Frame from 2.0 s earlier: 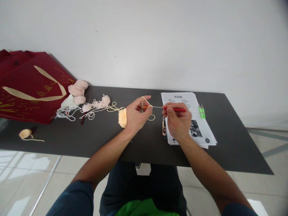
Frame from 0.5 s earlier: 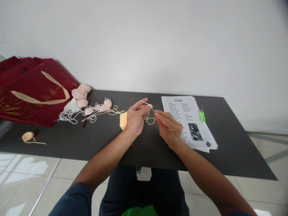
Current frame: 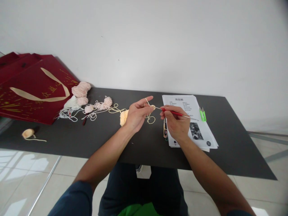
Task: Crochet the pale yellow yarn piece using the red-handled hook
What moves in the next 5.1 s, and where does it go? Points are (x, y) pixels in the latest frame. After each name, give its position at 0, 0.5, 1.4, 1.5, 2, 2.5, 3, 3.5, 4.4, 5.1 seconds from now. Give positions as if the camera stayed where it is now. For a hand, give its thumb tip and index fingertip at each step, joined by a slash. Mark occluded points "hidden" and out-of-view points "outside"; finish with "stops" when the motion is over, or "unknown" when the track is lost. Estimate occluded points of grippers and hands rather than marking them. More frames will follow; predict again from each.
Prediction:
red-handled crochet hook: (174, 112) (178, 114) (173, 108) (172, 108) (170, 109) (169, 116) (169, 118) (176, 110) (178, 110) (177, 113)
small pale yellow crochet piece: (153, 108) (151, 110) (152, 109) (151, 109) (151, 109) (152, 107) (152, 107) (152, 108) (150, 114) (149, 118)
left hand: (155, 108)/(152, 97) (152, 110)/(152, 99) (155, 109)/(153, 106) (154, 108)/(153, 105) (154, 108)/(154, 97) (155, 107)/(151, 97) (154, 106)/(152, 96) (156, 109)/(153, 96) (153, 115)/(157, 103) (150, 119)/(160, 111)
right hand: (164, 111)/(165, 109) (166, 111)/(167, 111) (170, 104)/(168, 106) (168, 105)/(167, 106) (167, 106)/(166, 107) (161, 112)/(160, 109) (160, 116)/(161, 111) (168, 109)/(169, 108) (170, 110)/(172, 111) (169, 114)/(172, 113)

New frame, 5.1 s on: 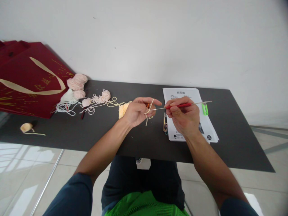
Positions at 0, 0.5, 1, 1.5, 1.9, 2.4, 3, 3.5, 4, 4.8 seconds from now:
red-handled crochet hook: (179, 106) (175, 101) (171, 102) (176, 106) (176, 106) (170, 112) (167, 115) (178, 108) (182, 103) (173, 101)
small pale yellow crochet piece: (149, 111) (153, 104) (152, 103) (149, 102) (149, 101) (149, 100) (151, 99) (154, 103) (153, 105) (152, 103)
left hand: (150, 112)/(161, 104) (157, 106)/(156, 99) (156, 103)/(154, 89) (153, 103)/(152, 91) (152, 101)/(151, 91) (151, 99)/(147, 92) (153, 98)/(151, 89) (157, 103)/(154, 91) (156, 105)/(158, 96) (156, 103)/(156, 100)
right hand: (170, 107)/(173, 106) (173, 98)/(171, 101) (166, 100)/(165, 100) (168, 103)/(169, 103) (168, 104)/(169, 103) (161, 110)/(161, 106) (157, 113)/(158, 108) (166, 106)/(168, 105) (171, 101)/(174, 102) (168, 98)/(168, 100)

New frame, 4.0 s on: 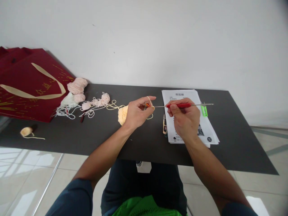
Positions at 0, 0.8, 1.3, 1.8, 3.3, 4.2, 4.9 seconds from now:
red-handled crochet hook: (180, 106) (172, 104) (171, 105) (166, 118) (176, 108) (172, 104) (167, 106)
left hand: (155, 108)/(156, 99) (155, 106)/(154, 103) (155, 106)/(155, 96) (154, 102)/(151, 93) (150, 109)/(154, 101) (154, 108)/(154, 101) (157, 107)/(157, 99)
right hand: (170, 103)/(172, 105) (167, 101)/(167, 103) (166, 101)/(166, 103) (157, 113)/(156, 107) (166, 108)/(170, 107) (168, 102)/(168, 104) (162, 104)/(162, 104)

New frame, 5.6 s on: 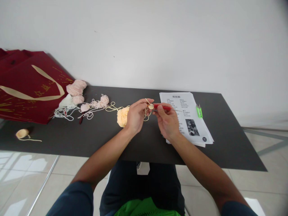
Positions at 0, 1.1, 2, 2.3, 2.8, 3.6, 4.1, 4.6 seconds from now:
red-handled crochet hook: (162, 107) (162, 107) (164, 107) (165, 107) (172, 107) (168, 115) (164, 120) (162, 120)
small pale yellow crochet piece: (151, 107) (150, 106) (150, 108) (149, 107) (148, 108) (146, 107) (145, 104) (147, 103)
left hand: (150, 105)/(153, 101) (153, 104)/(152, 101) (153, 108)/(151, 99) (152, 107)/(150, 97) (151, 108)/(148, 96) (148, 108)/(145, 97) (146, 103)/(142, 97) (149, 103)/(146, 94)
right hand: (159, 105)/(159, 105) (159, 105)/(159, 105) (161, 104)/(160, 105) (162, 104)/(162, 105) (165, 105)/(168, 106) (159, 113)/(161, 112) (155, 117)/(153, 114) (154, 117)/(153, 112)

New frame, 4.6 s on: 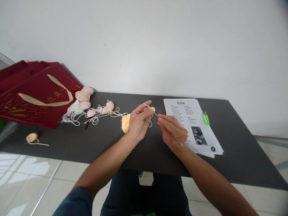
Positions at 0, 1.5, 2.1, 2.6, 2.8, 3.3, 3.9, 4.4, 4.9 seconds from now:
red-handled crochet hook: (167, 128) (180, 115) (174, 113) (171, 113) (171, 113) (170, 125) (172, 115) (179, 114) (179, 116)
small pale yellow crochet piece: (152, 110) (155, 119) (156, 117) (154, 115) (155, 114) (155, 111) (154, 112) (154, 114) (152, 117)
left hand: (154, 110)/(151, 101) (157, 120)/(160, 111) (160, 117)/(158, 115) (157, 115)/(158, 107) (159, 115)/(156, 101) (158, 112)/(152, 99) (157, 113)/(153, 100) (157, 114)/(153, 100) (156, 118)/(157, 106)
right hand: (158, 124)/(158, 120) (170, 114)/(174, 115) (170, 112)/(171, 114) (167, 111)/(166, 112) (167, 111)/(167, 111) (161, 122)/(160, 116) (167, 115)/(167, 112) (172, 113)/(174, 112) (172, 115)/(174, 114)

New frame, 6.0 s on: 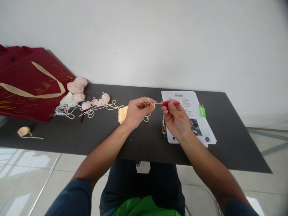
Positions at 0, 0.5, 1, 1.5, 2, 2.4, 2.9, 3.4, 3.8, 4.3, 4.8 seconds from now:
red-handled crochet hook: (171, 104) (167, 105) (173, 105) (177, 108) (176, 107) (175, 109) (170, 117) (166, 119) (166, 117) (166, 115) (177, 107)
small pale yellow crochet piece: (152, 106) (152, 106) (151, 106) (150, 106) (149, 106) (149, 105) (147, 104) (147, 102) (149, 102) (149, 102) (151, 106)
left hand: (157, 107)/(155, 102) (156, 106)/(155, 94) (154, 107)/(154, 95) (152, 107)/(151, 96) (151, 106)/(151, 97) (151, 106)/(150, 97) (149, 104)/(147, 99) (149, 103)/(145, 98) (151, 102)/(146, 94) (152, 103)/(149, 91) (154, 106)/(151, 94)
right hand: (169, 101)/(168, 102) (164, 103)/(164, 103) (169, 104)/(170, 104) (170, 107)/(172, 106) (170, 106)/(171, 106) (168, 109)/(170, 107) (162, 114)/(162, 112) (157, 118)/(157, 115) (157, 116)/(158, 111) (157, 115)/(159, 110) (168, 107)/(170, 106)

